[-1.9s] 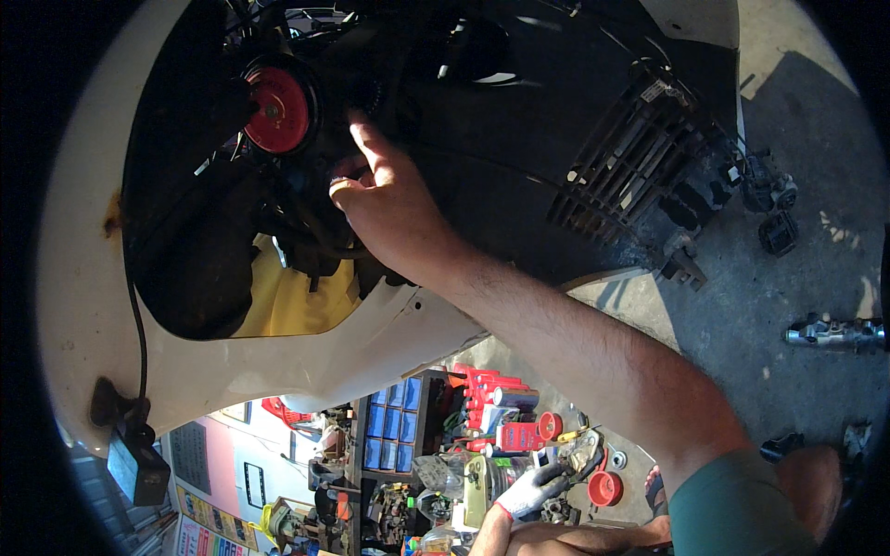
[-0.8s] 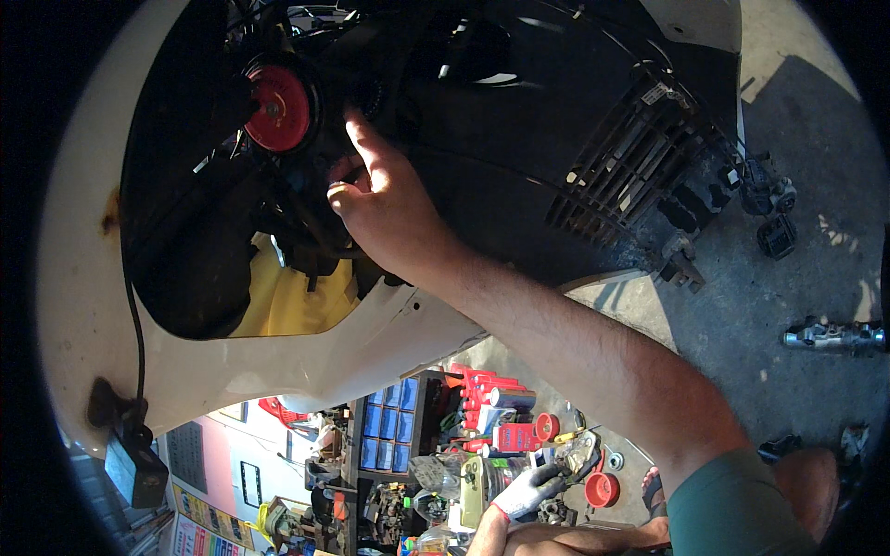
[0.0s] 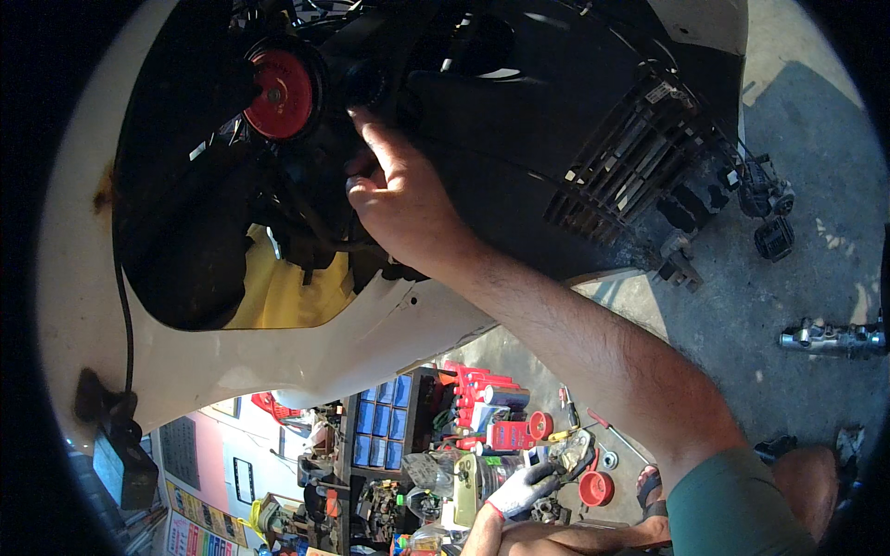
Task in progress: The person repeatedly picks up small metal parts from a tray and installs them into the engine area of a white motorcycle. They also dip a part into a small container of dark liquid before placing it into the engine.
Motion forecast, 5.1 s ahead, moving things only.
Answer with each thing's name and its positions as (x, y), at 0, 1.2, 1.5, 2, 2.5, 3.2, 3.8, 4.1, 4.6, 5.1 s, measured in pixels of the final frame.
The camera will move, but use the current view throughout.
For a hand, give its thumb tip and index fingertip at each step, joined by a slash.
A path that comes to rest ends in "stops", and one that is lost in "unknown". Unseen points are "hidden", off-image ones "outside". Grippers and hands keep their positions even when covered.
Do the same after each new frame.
right hand: (358, 188)/(358, 117) (349, 178)/(362, 115) (400, 164)/(412, 99) (418, 165)/(403, 92) (421, 162)/(403, 88) (388, 186)/(385, 120) (349, 142)/(383, 77) (336, 147)/(374, 75) (351, 190)/(360, 108) (364, 173)/(376, 103)

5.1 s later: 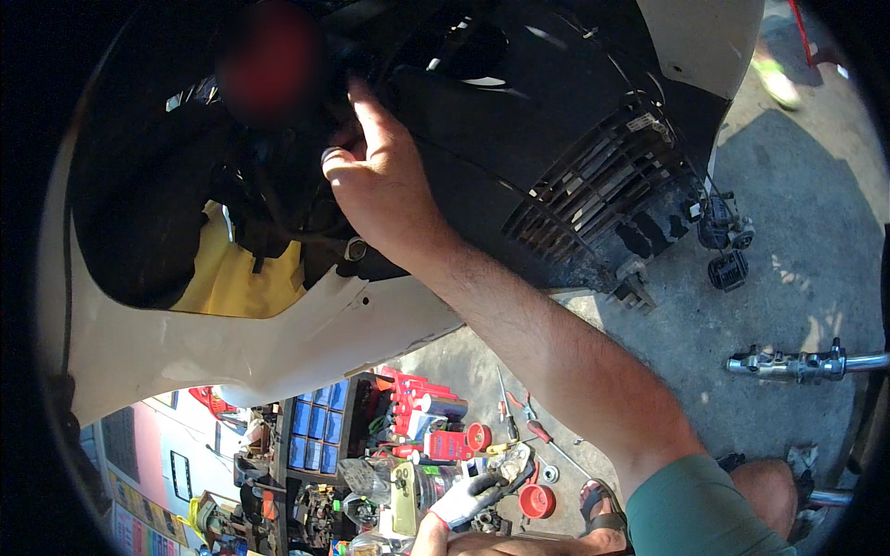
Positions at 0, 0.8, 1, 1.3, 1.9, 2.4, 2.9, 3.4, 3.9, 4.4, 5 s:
left hand: (499, 491)/(500, 480) (497, 489)/(499, 479) (501, 489)/(502, 479) (502, 497)/(508, 483) (492, 517)/(497, 506) (484, 523)/(490, 509) (475, 521)/(479, 504) (490, 535)/(489, 511) (502, 527)/(492, 512) (521, 524)/(515, 514) (520, 539)/(516, 517)
right hand: (334, 161)/(359, 91) (344, 157)/(356, 87) (361, 163)/(369, 102) (403, 197)/(392, 148) (611, 412)/(597, 400) (667, 427)/(660, 417) (652, 432)/(644, 411) (638, 435)/(637, 416) (636, 433)/(638, 417) (642, 427)/(640, 414) (644, 424)/(640, 412)

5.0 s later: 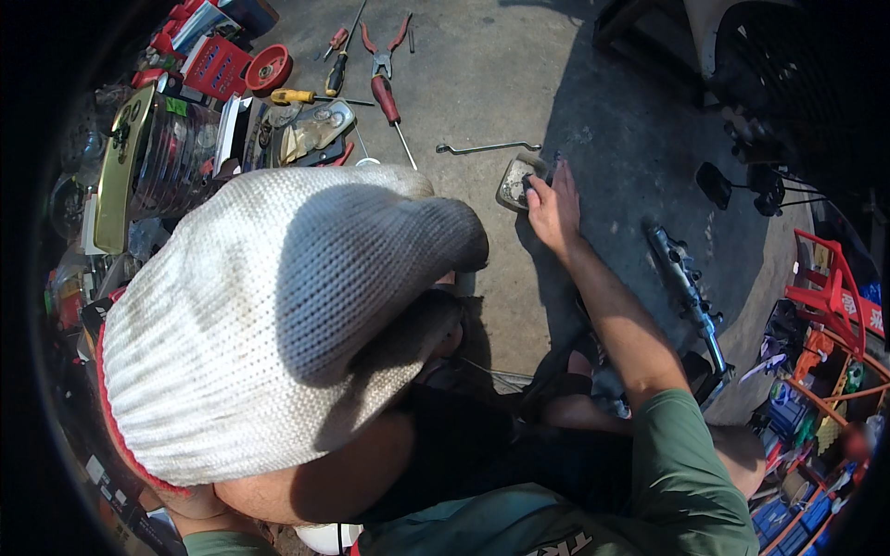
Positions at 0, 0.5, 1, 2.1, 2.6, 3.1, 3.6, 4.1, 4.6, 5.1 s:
small greasy metal bearing balls: hidden (545, 168) (560, 165) (775, 181) hidden hidden hidden hidden hidden hidden
left hand: (498, 368)/(467, 292) (387, 366)/(363, 276) (417, 345)/(442, 272) (514, 275)/(502, 235) (486, 258)/(470, 221) (512, 276)/(501, 240) (537, 288)/(529, 247) (553, 294)/(542, 261) (536, 296)/(537, 269) (499, 312)/(513, 282)
right hand: (532, 194)/(533, 176) (553, 186)/(546, 168) (569, 183)/(563, 164) (769, 227)/(774, 180) unknown

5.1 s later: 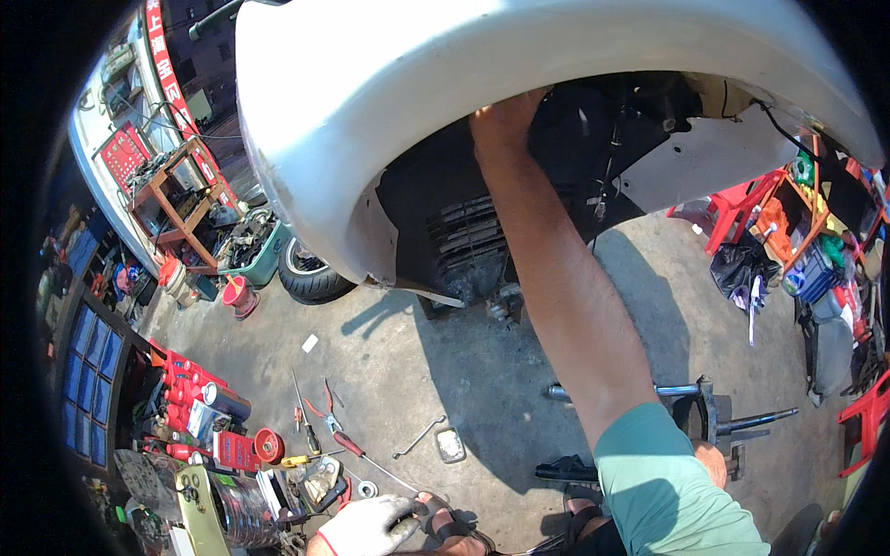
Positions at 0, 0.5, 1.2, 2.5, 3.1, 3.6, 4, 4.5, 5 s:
right hand: (477, 83)/(534, 50) (521, 96)/(561, 64) (514, 102)/(551, 67) (544, 120)/(556, 60) (538, 126)/(556, 66) (539, 125)/(549, 68) (534, 132)/(554, 68) stops

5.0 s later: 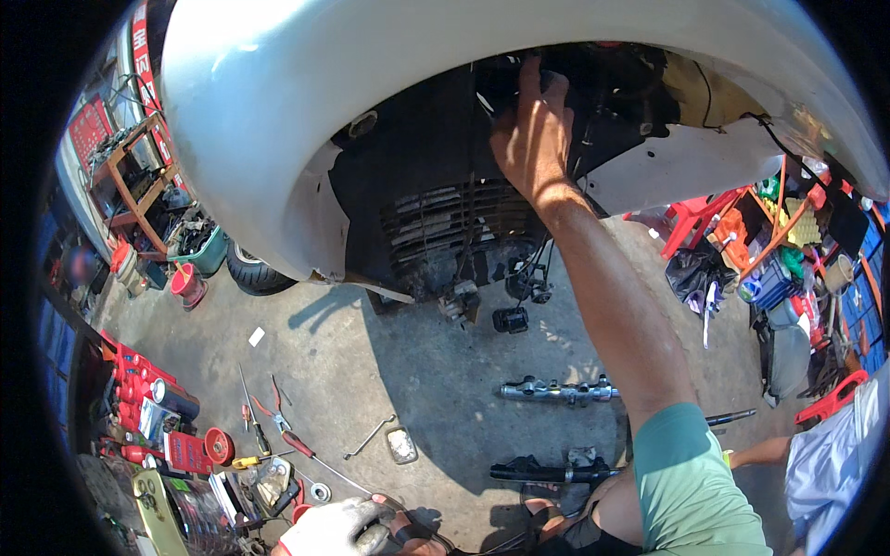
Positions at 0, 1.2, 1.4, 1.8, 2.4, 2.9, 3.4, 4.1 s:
right hand: (505, 122)/(534, 60) (515, 110)/(537, 54) (520, 106)/(538, 49) (520, 107)/(542, 50) (519, 111)/(538, 52) (521, 110)/(537, 51) (520, 111)/(537, 53) (516, 116)/(534, 58)

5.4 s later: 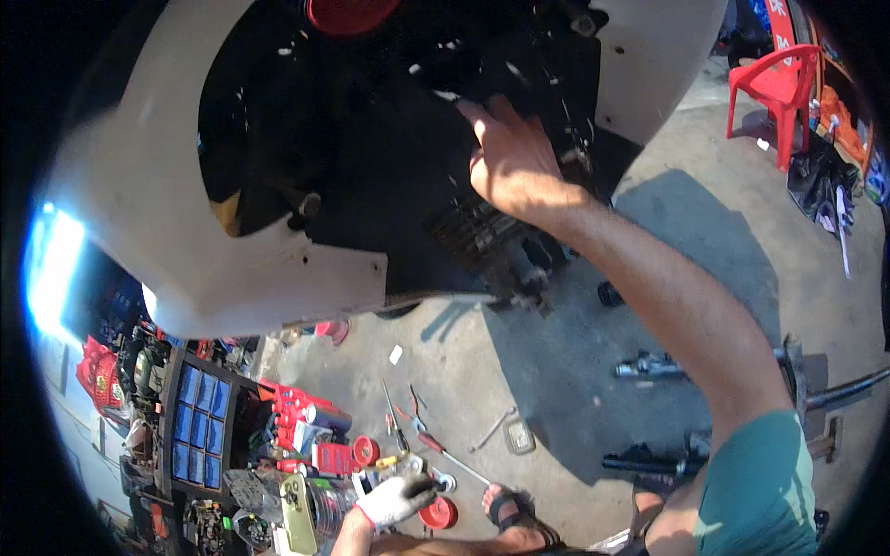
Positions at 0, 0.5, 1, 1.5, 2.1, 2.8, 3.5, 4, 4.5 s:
right hand: (485, 157)/(466, 111) (475, 134)/(462, 104) (474, 113)/(474, 102) (438, 57)/(449, 48) (419, 47)/(430, 39) (432, 41)/(442, 35) (433, 43)/(446, 33) (439, 46)/(455, 35) (447, 51)/(459, 43)

